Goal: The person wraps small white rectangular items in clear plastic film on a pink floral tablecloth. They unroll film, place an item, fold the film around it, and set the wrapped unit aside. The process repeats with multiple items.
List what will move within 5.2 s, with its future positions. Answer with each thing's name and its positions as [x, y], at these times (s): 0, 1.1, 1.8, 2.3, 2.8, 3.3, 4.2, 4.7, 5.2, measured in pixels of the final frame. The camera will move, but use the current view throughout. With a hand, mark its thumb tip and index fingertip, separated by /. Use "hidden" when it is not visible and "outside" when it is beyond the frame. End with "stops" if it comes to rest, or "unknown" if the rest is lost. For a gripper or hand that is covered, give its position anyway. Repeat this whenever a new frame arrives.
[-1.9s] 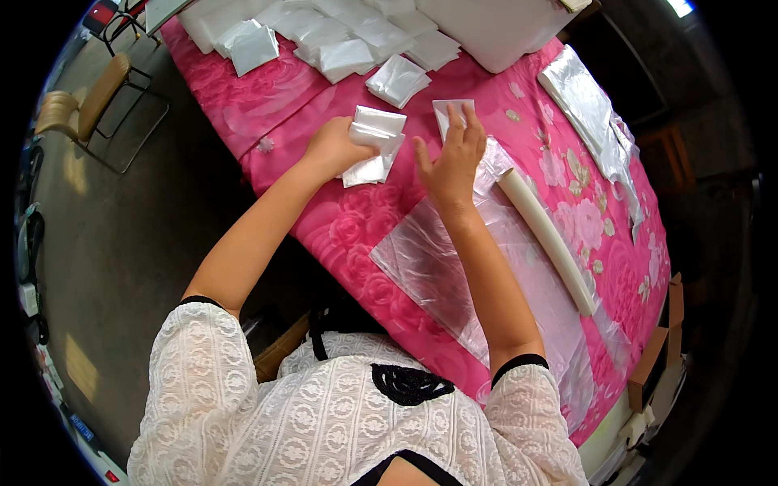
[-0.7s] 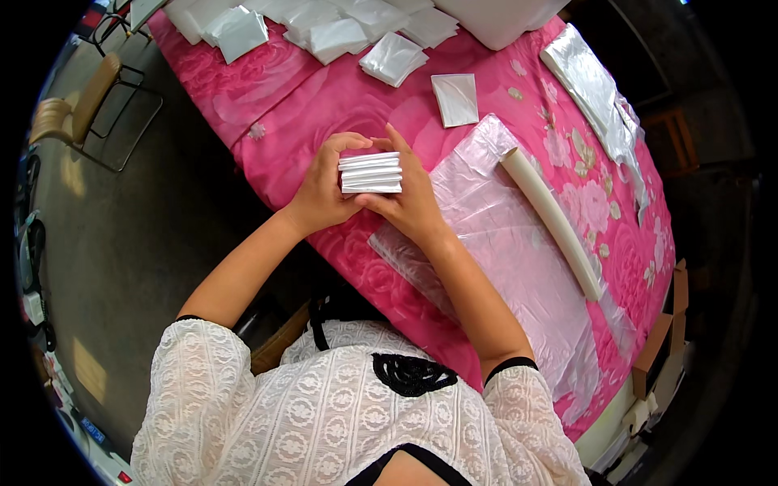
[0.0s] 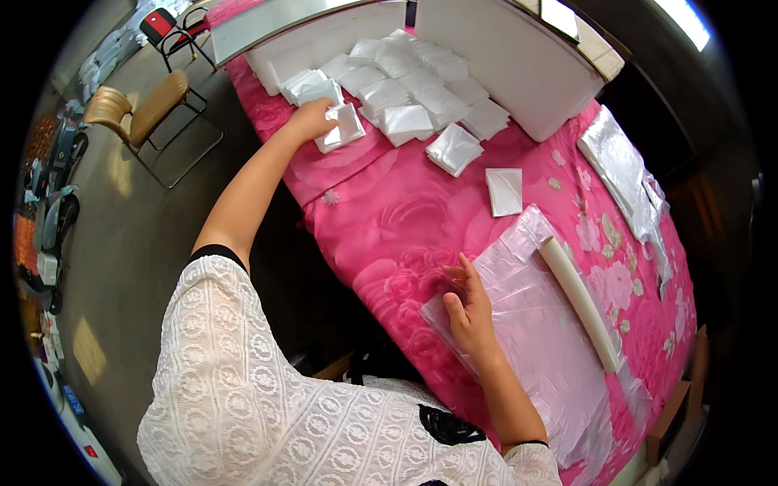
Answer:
white plastic tube: [583, 301] [572, 398] [582, 417] [582, 417] [582, 417] [582, 417] [568, 412] stops
clear plastic bag: [541, 328] [550, 359] [608, 416] [597, 406] [598, 413] [600, 415] [551, 367] [590, 390] [579, 374]
left hand: [334, 122]/[333, 105] [532, 421]/[562, 393] [562, 436]/[570, 425] [520, 402]/[517, 392] [519, 423]/[520, 409] [541, 409]/[534, 402] [470, 294]/[473, 291] [550, 398]/[577, 383] unknown
right hand: [440, 294]/[461, 256] [581, 422]/[599, 412] [556, 442]/[567, 438] [492, 462]/[512, 430] [523, 433]/[536, 423] [575, 441]/[573, 441] [506, 460]/[508, 459] [502, 460]/[508, 460] [589, 374]/[577, 376]

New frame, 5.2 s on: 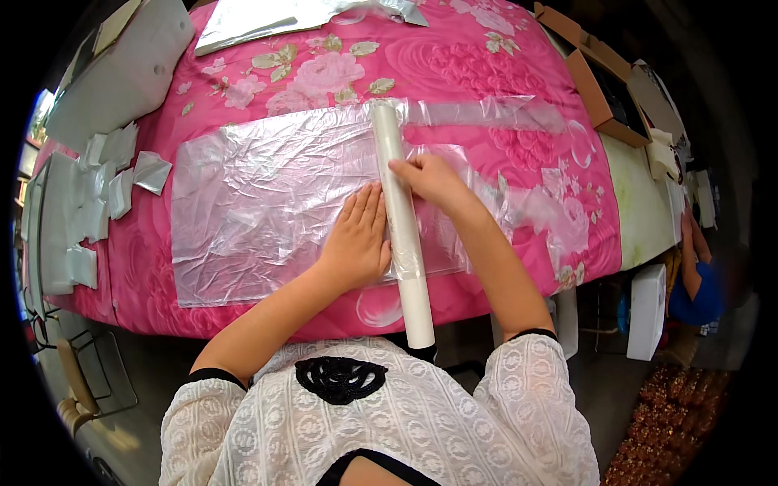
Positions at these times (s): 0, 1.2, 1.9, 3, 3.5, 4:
white plastic tube: [401, 222] [399, 220] [244, 266] [205, 241] [241, 266] [253, 300]
clear plastic bag: [292, 204] [272, 202] [188, 252] [198, 209] [241, 244] [253, 279]
right hand: [390, 164]/[396, 175] [198, 274]/[185, 233] [196, 371]/[186, 357] [175, 211]/[187, 196] [223, 210]/[235, 198] [271, 197]/[280, 203]

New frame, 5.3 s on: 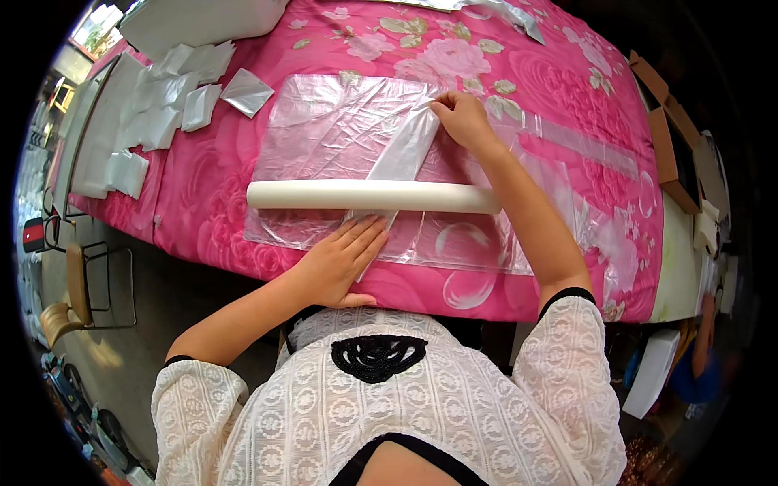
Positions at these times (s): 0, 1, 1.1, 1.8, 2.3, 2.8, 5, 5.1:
white plastic tube: [373, 196] [403, 218] [400, 191] [406, 140] stops
clear plastic bag: [396, 168] [387, 196] [387, 211] [383, 220] [382, 177] [388, 175] [356, 219] [345, 238]
left hand: [379, 297]/[384, 235] [372, 305]/[393, 260] [367, 299]/[392, 262] [355, 275]/[377, 248] [364, 201]/[359, 163] [384, 243]/[387, 191] [337, 300]/[342, 293] [333, 305]/[337, 299]
right hand: [431, 104]/[433, 106] [428, 227]/[415, 194] [422, 204]/[409, 172] [397, 256]/[382, 233] [402, 199]/[403, 202] [404, 212]/[400, 181] [349, 248]/[340, 201] [338, 255]/[330, 207]

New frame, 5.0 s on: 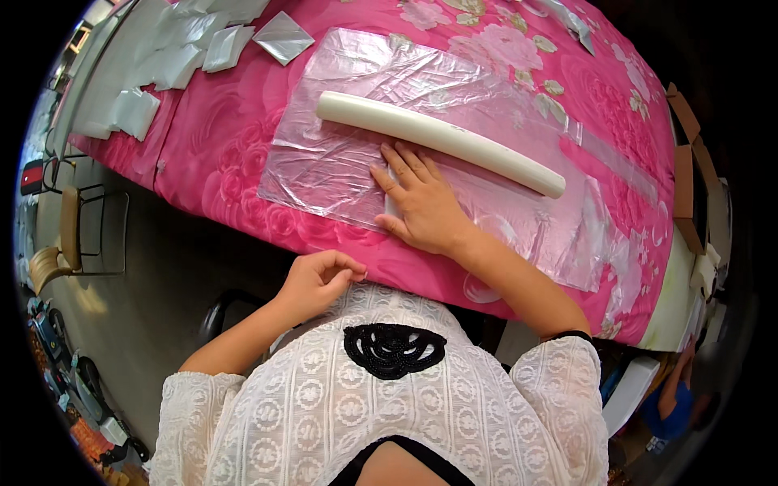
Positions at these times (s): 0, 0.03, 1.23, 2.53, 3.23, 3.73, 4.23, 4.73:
white plastic tube: [445, 136] [445, 136] [445, 136] [478, 217] [510, 228] [533, 230] [517, 229] [524, 236]
clear plastic bag: [399, 194] [384, 212] [242, 106] [216, 119] stops
clear plastic bag: [452, 164] [452, 164] [452, 164] [482, 183] [482, 185] [464, 165] [403, 157] [413, 153]
single folded white plastic bag: [283, 38] [283, 38] [233, 126] hidden hidden hidden hidden hidden
left hand: [353, 275]/[358, 267] [346, 279]/[351, 273] [221, 111]/[227, 110] [489, 245]/[503, 200] [518, 253]/[532, 222] [497, 222]/[490, 224] [309, 138]/[308, 136] [500, 221]/[519, 188]
right hand: [376, 222]/[375, 170] [362, 227]/[362, 174] [236, 91]/[232, 79] [562, 228]/[575, 206] [641, 277]/[643, 275] [474, 291]/[486, 274] [482, 311]/[504, 311] [486, 312]/[502, 315]

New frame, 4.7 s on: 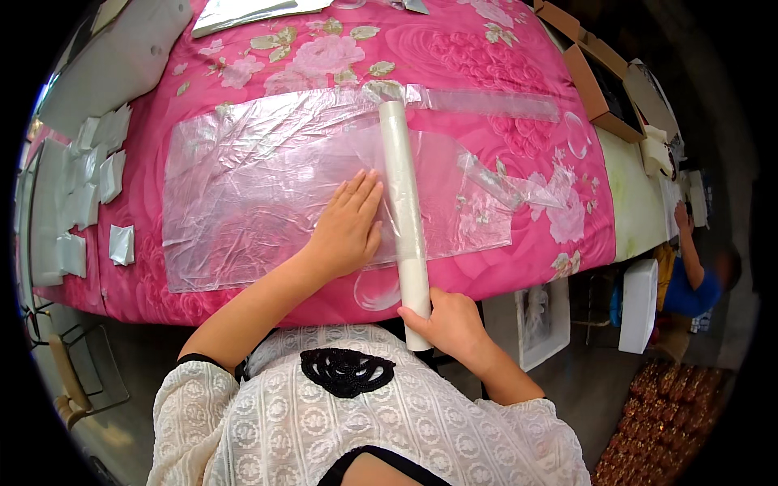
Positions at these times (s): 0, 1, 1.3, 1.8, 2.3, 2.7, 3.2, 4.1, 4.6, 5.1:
white plastic tube: [406, 222] [407, 219] [407, 219] [406, 219] [228, 245] [175, 233] [192, 243] [250, 288] [268, 292] [288, 234]
clear plastic bag: [292, 194] [279, 186] [281, 176] [269, 196] [181, 234] [160, 214] [163, 228] [247, 263] [341, 165] [306, 195]
left hand: [372, 222]/[375, 182] [381, 241]/[381, 189] [395, 240]/[389, 192] [352, 241]/[360, 183] [160, 277]/[153, 237] [211, 321]/[175, 294] [221, 335]/[233, 308] [242, 341]/[259, 347] [238, 375]/[248, 365] [277, 259]/[269, 225]
right hand: [401, 312]/[428, 306] [492, 27]/[450, 18] [197, 225]/[208, 178] [409, 239]/[396, 201] [187, 329]/[190, 313] [168, 275]/[156, 239] [154, 212]/[169, 189] [277, 153]/[284, 161] [385, 91]/[388, 95] [318, 107]/[321, 110]

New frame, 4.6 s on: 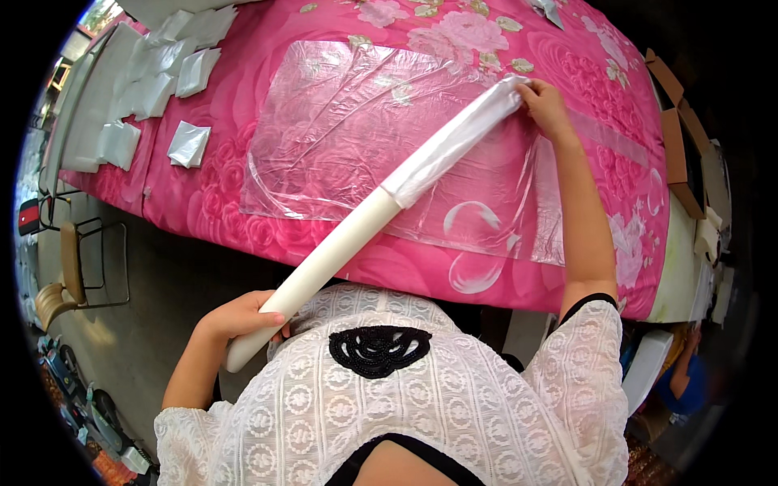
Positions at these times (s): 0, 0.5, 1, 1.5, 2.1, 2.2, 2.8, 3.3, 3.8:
white plastic tube: [346, 241] [394, 188] [404, 181] [439, 147] [458, 92] stops
clear plastic bag: [452, 140] [417, 156] [419, 153] [406, 171] [411, 178] [414, 173] [420, 136] [419, 134] [421, 145]
left hand: [288, 319]/[296, 310] [377, 210]/[383, 172] [397, 296]/[421, 234] [397, 303]/[422, 251] [381, 277]/[387, 262] [382, 276]/[388, 248] [407, 174]/[406, 128] [408, 186]/[417, 147] [397, 196]/[412, 176]
right hand: [515, 86]/[514, 91] [453, 76]/[452, 79] [434, 133]/[437, 107] [441, 159]/[445, 132] [427, 226]/[403, 201] [423, 223]/[406, 197] [428, 155]/[433, 170] [437, 170]/[428, 137] [441, 180]/[426, 161]

